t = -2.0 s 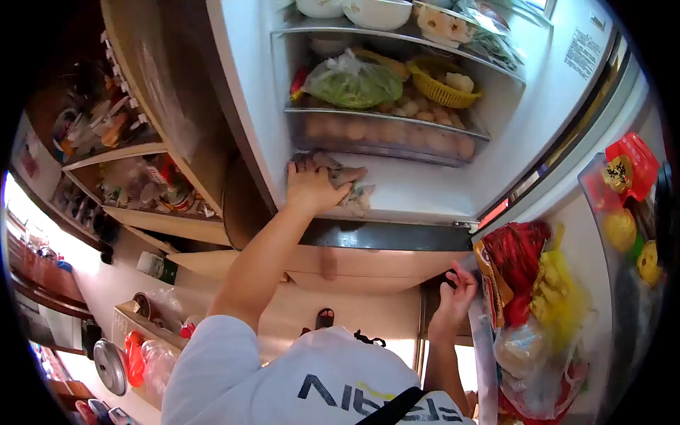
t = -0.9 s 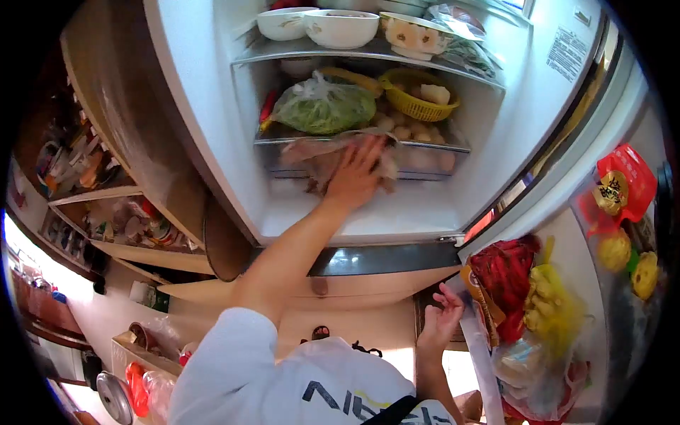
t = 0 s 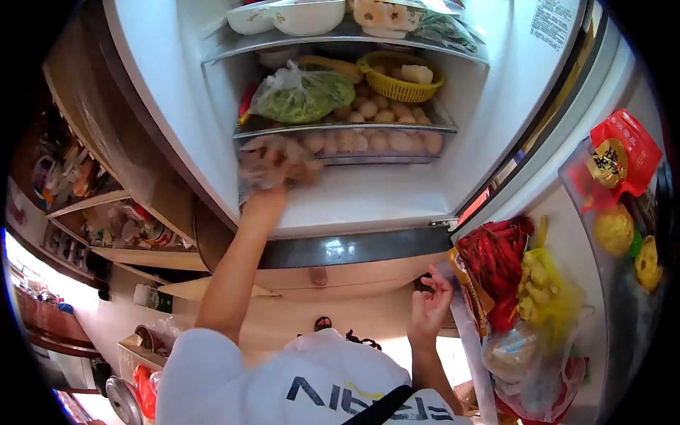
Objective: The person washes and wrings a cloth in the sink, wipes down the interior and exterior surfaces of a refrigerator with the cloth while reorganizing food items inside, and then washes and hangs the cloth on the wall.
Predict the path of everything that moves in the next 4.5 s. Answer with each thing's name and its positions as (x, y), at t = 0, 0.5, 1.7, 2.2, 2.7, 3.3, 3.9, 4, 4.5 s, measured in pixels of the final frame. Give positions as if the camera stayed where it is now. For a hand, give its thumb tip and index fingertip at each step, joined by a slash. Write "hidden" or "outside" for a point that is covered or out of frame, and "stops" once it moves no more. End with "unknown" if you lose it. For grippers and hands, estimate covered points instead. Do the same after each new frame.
grey-brown cleaning cloth: (276, 161) (346, 175) (306, 180) (301, 169) (394, 182) (403, 115) (387, 115) (378, 110) (411, 110)
left hand: (298, 176)/(294, 151) (377, 158)/(355, 159) (265, 180)/(267, 176) (328, 188)/(328, 177) (399, 202)/(400, 185) (448, 145)/(444, 127) (399, 149)/(414, 128) (404, 151)/(416, 125) (439, 138)/(444, 118)

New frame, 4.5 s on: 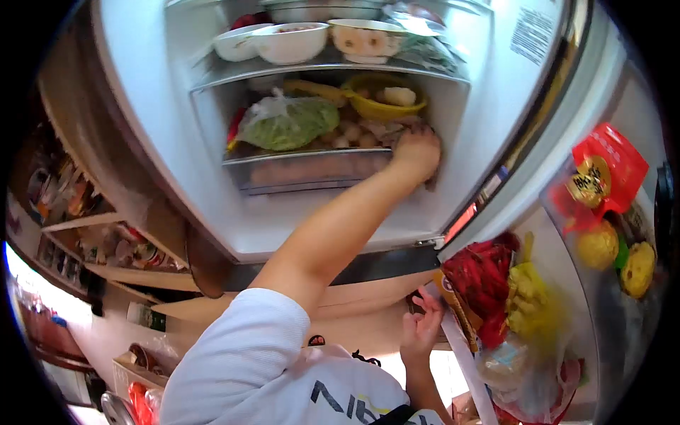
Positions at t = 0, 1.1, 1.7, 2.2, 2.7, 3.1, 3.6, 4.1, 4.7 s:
grey-brown cleaning cloth: (395, 133) (308, 142) (269, 120) (282, 138) (283, 140) (287, 141) (298, 138) (256, 114) (257, 109)
plastic bag of green vegetables: (287, 122) (286, 106) (305, 101) (304, 103) (303, 107) (309, 108) (325, 110) (311, 111) (324, 120)
red and yellow sausage sticks: (234, 130) (234, 130) (234, 130) (234, 130) (234, 130) (234, 130) (256, 139) (279, 149) (281, 131)
left hand: (424, 160)/(429, 139) (333, 176)/(334, 152) (316, 126)/(309, 109) (272, 105)/(269, 82) (279, 112)/(268, 93) (272, 116)/(259, 106) (286, 110)/(285, 106) (236, 102)/(242, 95) (234, 97)/(243, 92)
right hand: (407, 318)/(427, 295) (312, 74)/(315, 75) (336, 67)/(342, 60) (334, 68)/(341, 60) (331, 71)/(335, 68) (337, 72)/(338, 68) (350, 67)/(354, 63) (314, 83)/(323, 77) (280, 140)/(287, 135)

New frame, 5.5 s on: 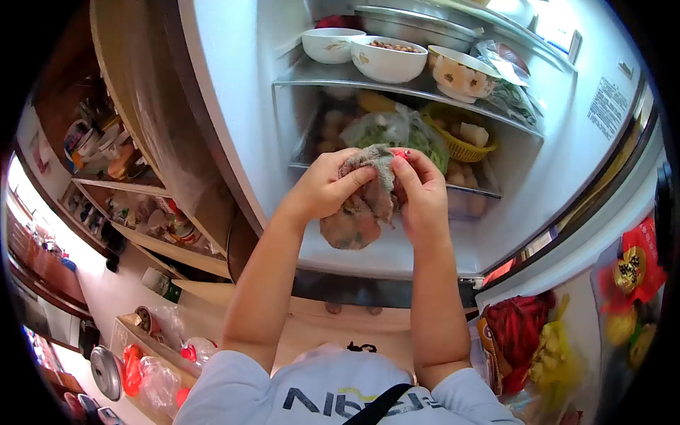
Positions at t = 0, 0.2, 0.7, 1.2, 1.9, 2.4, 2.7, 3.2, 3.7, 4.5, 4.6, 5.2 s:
grey-brown cleaning cloth: (361, 197) (369, 205) (409, 232) (461, 272) (485, 282) (477, 266) (473, 251) (488, 272) (478, 259) (330, 153) (335, 157) (349, 157)
plastic bag of green vegetables: (395, 133) (395, 133) (395, 133) (395, 133) (395, 133) (395, 133) (395, 133) (395, 133) (395, 133) (375, 139) (386, 130) (412, 137)
red and yellow sausage sticks: (398, 155) (404, 169) (460, 214) (525, 290) (533, 293) (524, 298) hidden hidden hidden hidden hidden hidden
left hand: (374, 169)/(376, 168) (376, 161)/(384, 173) (434, 198)/(438, 204) (469, 266)/(482, 256) (500, 258)/(509, 254) (483, 225)/(494, 231) (477, 211)/(491, 220) (497, 232)/(508, 245) (479, 218)/(494, 229) (346, 173)/(333, 141) (345, 165)/(333, 138) (364, 114)/(349, 95)
right hand: (398, 158)/(391, 151) (402, 166)/(399, 162) (423, 208)/(429, 196) (507, 269)/(516, 270) (519, 276)/(532, 277) (538, 298)/(540, 299) unknown

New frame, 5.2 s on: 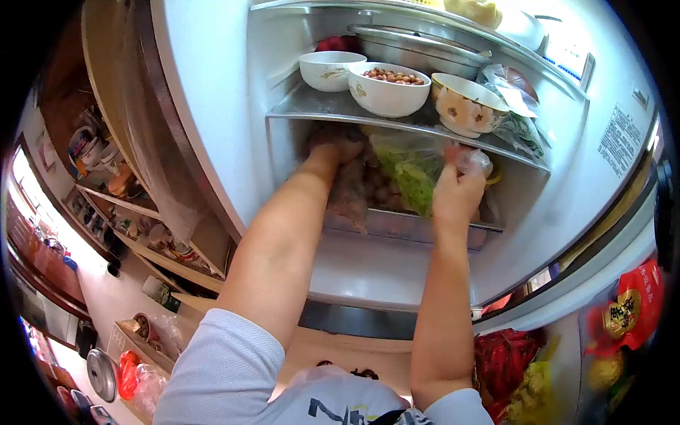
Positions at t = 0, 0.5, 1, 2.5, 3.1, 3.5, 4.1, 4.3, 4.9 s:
grey-brown cleaning cloth: (348, 186) (351, 203) (366, 194) (327, 220) (352, 222) (367, 204) (386, 205) (389, 205) (381, 218)
plastic bag of green vegetables: (412, 170) (431, 176) (459, 187) (373, 155) (312, 164) stops
wrapped corn cob: (377, 132) (377, 132) (377, 132) (377, 132) (377, 132) (376, 134) (395, 143) (395, 142) (430, 159)
left hand: (365, 142)/(351, 121) (368, 206)/(355, 175) (382, 162)/(367, 140) (391, 230)/(387, 211) (415, 234)/(418, 214) (400, 225)/(398, 206) (387, 215)/(384, 196) (391, 209)/(388, 190) (403, 180)/(384, 147)
right hand: (453, 151)/(452, 152) (472, 150)/(472, 155) (500, 167)/(497, 170) (392, 119)/(395, 118) (317, 122)/(319, 117) (382, 145)/(393, 124) (391, 164)/(396, 145) (393, 161)/(393, 146) (432, 174)/(448, 151)

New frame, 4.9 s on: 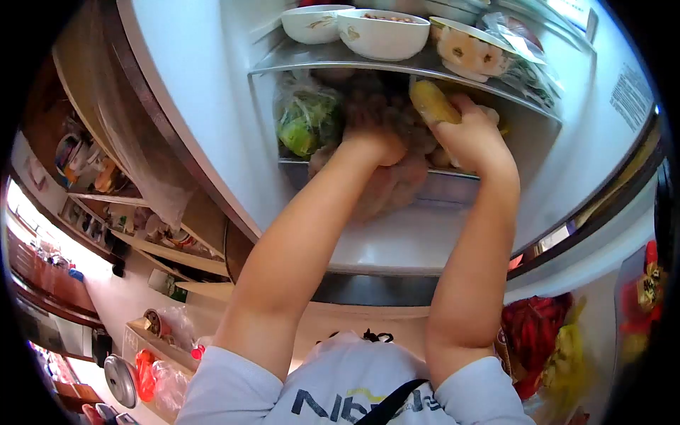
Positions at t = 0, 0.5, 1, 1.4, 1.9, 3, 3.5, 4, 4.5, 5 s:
grey-brown cleaning cloth: (385, 175) (394, 161) (408, 156) (396, 169) (354, 166) (414, 156) (447, 179) (461, 179) (436, 170) (395, 190)
wrapped corn cob: (436, 106) (471, 139) (480, 140) (456, 130) (373, 92) (362, 103) stops
yellow plastic basket with food: (491, 119) (491, 119) (491, 119) (491, 119) (491, 119) (470, 119) (485, 115) (494, 122) (485, 119) (486, 126)
left hand: (406, 133)/(381, 100) (391, 98)/(381, 82) (423, 121)/(417, 108) (435, 147)/(423, 118) (388, 192)/(397, 166) (446, 173)/(432, 134) (481, 138)/(474, 111) (493, 172)/(500, 162) (468, 202)/(490, 188) (392, 132)/(397, 139)
right hand: (440, 122)/(454, 99) (471, 160)/(489, 137) (478, 161)/(496, 143) (458, 152)/(475, 127) (379, 113)/(388, 92) (493, 124)/(493, 132) (514, 122)/(507, 131) (528, 128)/(519, 136) (518, 124)/(511, 131) (523, 133)/(515, 140)

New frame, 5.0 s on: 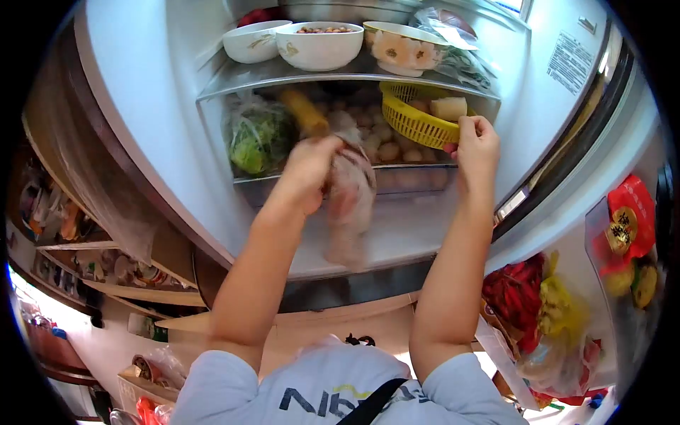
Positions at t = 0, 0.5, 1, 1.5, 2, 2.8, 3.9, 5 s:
grey-brown cleaning cloth: (348, 191) (378, 140) (431, 166) (427, 163) (410, 155) (308, 177) (277, 182) (349, 159)
plastic bag of green vegetables: (261, 136) (261, 136) (261, 136) (261, 136) (261, 136) (261, 136) (288, 117) (265, 134)
left hand: (337, 137)/(343, 143) (420, 167)/(396, 136) (452, 189)/(452, 169) (444, 147)/(442, 142) (422, 152)/(414, 134) (317, 211)/(312, 190) (308, 216)/(290, 204) (353, 188)/(361, 173)
right hand: (464, 117)/(457, 124) (473, 123)/(466, 130) (474, 116)/(467, 123) (478, 115)/(470, 123) (469, 117)/(462, 123) (356, 115)/(362, 111) (296, 95)/(311, 91) (393, 150)/(405, 157)

